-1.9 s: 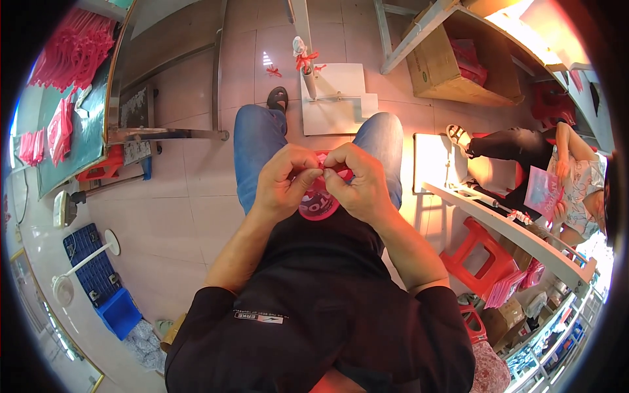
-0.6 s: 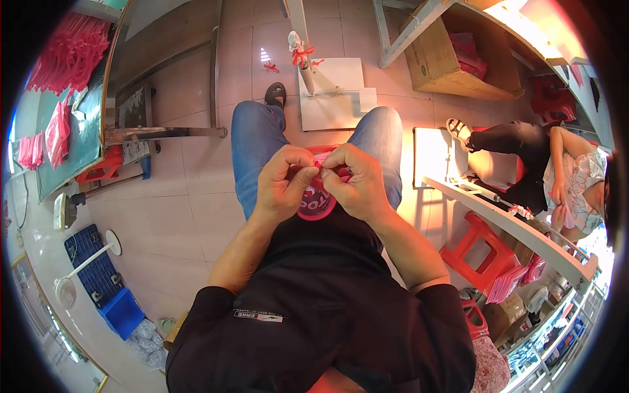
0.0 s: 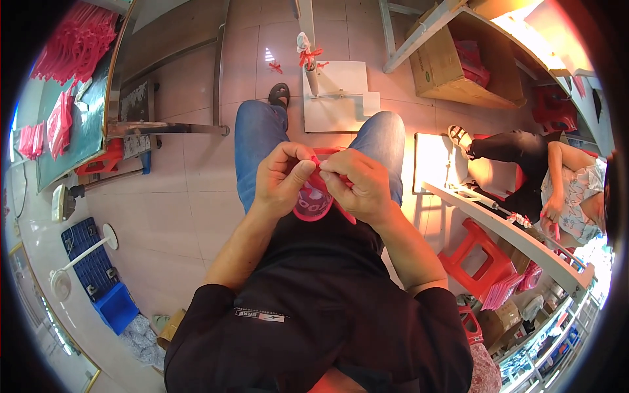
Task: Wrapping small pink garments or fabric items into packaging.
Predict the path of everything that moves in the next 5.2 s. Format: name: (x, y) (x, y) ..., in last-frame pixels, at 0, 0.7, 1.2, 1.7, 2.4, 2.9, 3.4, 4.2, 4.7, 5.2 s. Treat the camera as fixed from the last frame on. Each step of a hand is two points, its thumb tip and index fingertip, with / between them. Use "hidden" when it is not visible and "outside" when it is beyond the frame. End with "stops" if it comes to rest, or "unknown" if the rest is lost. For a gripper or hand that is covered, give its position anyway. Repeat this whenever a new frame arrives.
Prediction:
pink translucent printed pouch: (316, 196) (315, 195) (316, 194) (312, 179) (315, 189) (318, 180) (317, 180) (320, 198) stops
left hand: (309, 163)/(308, 158) (313, 160)/(310, 156) (316, 158)/(313, 154) (302, 149)/(299, 144) (313, 160)/(308, 153) (311, 159)/(305, 152) (312, 160)/(306, 155) (318, 160)/(315, 156) (321, 161)/(318, 158) (317, 159)/(314, 155)

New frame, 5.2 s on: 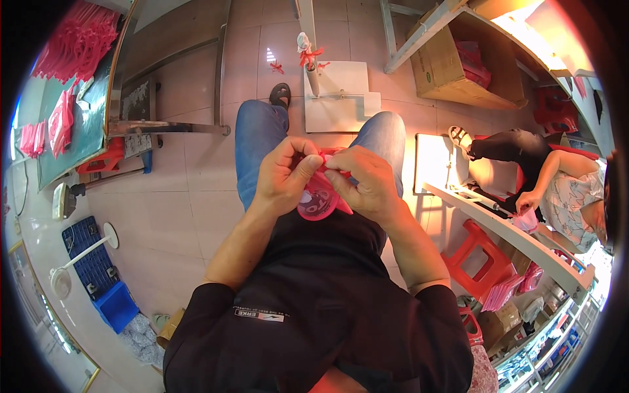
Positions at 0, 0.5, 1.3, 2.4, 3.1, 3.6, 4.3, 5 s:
pink translucent printed pouch: (318, 195) (317, 193) (313, 190) (316, 190) (317, 192) (317, 188) (314, 177) (315, 187)

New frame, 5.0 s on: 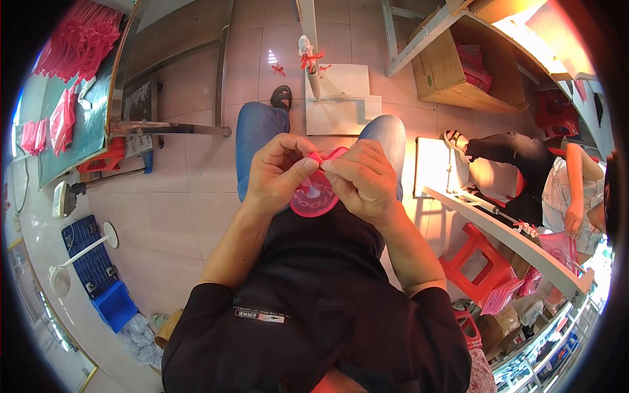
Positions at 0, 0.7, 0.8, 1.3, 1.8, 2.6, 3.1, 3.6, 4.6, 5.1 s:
left hand: (313, 161)/(310, 151) (312, 161)/(310, 157) (312, 160)/(311, 157) (309, 157)/(308, 154) (308, 159)/(306, 156) (306, 153)/(303, 150) (301, 159)/(294, 151) (301, 161)/(295, 153) (309, 155)/(305, 150) (310, 152)/(308, 148)
right hand: (331, 172)/(329, 165) (328, 176)/(330, 169) (327, 178)/(329, 170) (325, 178)/(329, 170) (325, 176)/(328, 166) (327, 173)/(330, 163) (333, 170)/(336, 157) (334, 158)/(333, 153) (327, 171)/(330, 163) (328, 170)/(329, 164)

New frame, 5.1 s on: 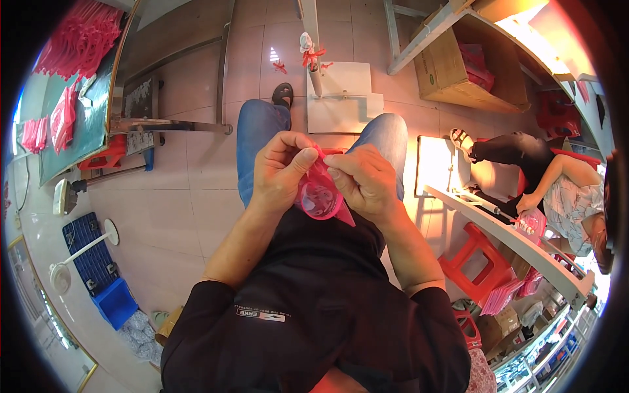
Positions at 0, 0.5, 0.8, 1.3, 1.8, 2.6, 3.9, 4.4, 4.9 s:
left hand: (311, 150)/(309, 145) (310, 150)/(309, 146) (312, 150)/(310, 144) (324, 160)/(329, 145) (323, 155)/(320, 144) (317, 151)/(314, 144) stops
right hand: (329, 168)/(331, 161) (329, 169)/(331, 160) (328, 168)/(333, 157) (337, 160)/(340, 151) (335, 163)/(340, 155) (333, 166)/(331, 156) stops

